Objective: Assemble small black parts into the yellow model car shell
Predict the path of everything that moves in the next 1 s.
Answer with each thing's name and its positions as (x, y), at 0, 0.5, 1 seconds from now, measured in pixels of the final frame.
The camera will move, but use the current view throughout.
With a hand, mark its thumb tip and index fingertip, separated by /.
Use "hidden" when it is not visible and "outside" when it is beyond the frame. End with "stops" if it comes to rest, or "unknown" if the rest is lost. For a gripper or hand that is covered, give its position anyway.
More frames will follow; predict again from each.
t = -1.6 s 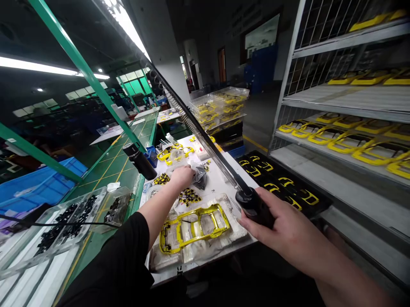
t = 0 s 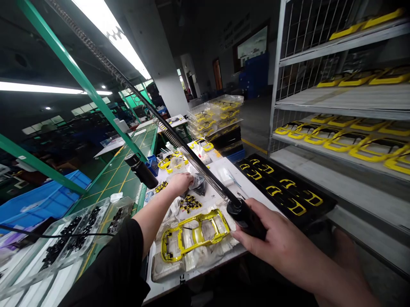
left hand: (194, 185)/(191, 182) (195, 186)/(192, 184) (184, 184)/(183, 190)
right hand: (235, 228)/(232, 213) (228, 226)/(226, 206) (235, 224)/(233, 206)

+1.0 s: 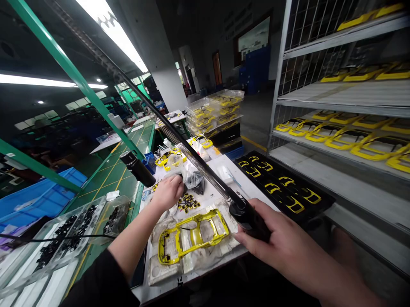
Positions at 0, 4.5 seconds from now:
left hand: (182, 183)/(180, 189) (163, 265)/(163, 259)

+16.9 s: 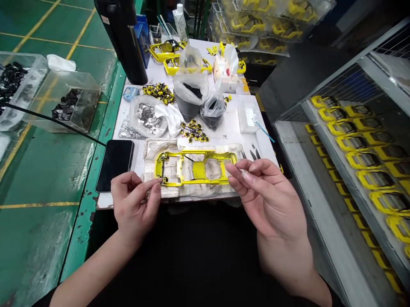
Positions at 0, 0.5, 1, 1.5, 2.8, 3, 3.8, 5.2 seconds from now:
yellow model car shell: (197, 168) (197, 168) (197, 168) (210, 167) (237, 224) (252, 230) (264, 238) (270, 244)
red-handled pliers: (256, 155) (256, 155) (256, 155) (256, 155) (273, 190) (277, 206) (264, 200) (254, 195)
left hand: (156, 184)/(160, 178) (157, 184)/(161, 179) (156, 185)/(160, 179) (166, 218)/(171, 208) (224, 186)/(238, 193) (255, 198)/(246, 177) (280, 234)/(248, 170) (281, 237)/(258, 183)
right hand: (242, 172)/(252, 173) (204, 242)/(195, 234) (210, 183)/(204, 156) (220, 197)/(223, 148) (278, 206)/(278, 191) (274, 214)/(272, 201) (263, 212)/(259, 198) (264, 210)/(262, 197)

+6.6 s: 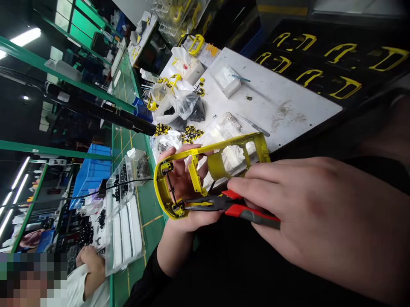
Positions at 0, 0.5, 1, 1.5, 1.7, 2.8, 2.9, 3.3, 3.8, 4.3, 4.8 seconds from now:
yellow model car shell: (210, 173) (162, 152) (177, 150) (172, 154) (173, 154) (188, 173) (189, 172) (188, 175) (187, 179) (169, 180) (167, 181)
red-handled pliers: (229, 205) (290, 107) (283, 110) stops
left hand: (227, 225)/(175, 150) (178, 159)/(142, 123) (182, 152)/(181, 144) (176, 157)/(177, 147) (175, 157)/(176, 145) (180, 185)/(159, 158) (180, 187)/(160, 156) (180, 197)/(171, 159) (169, 219)/(171, 163) (169, 234)/(176, 162) (142, 191)/(171, 167)
right hand: (248, 205)/(231, 190) (295, 123)/(293, 101) (253, 144)/(244, 131) (247, 159)/(239, 159) (246, 159)/(238, 159) (201, 166)/(195, 156) (202, 168)/(196, 156) (201, 170)/(193, 156) (199, 172)/(193, 158) (185, 195)/(173, 161) (188, 182)/(184, 155)

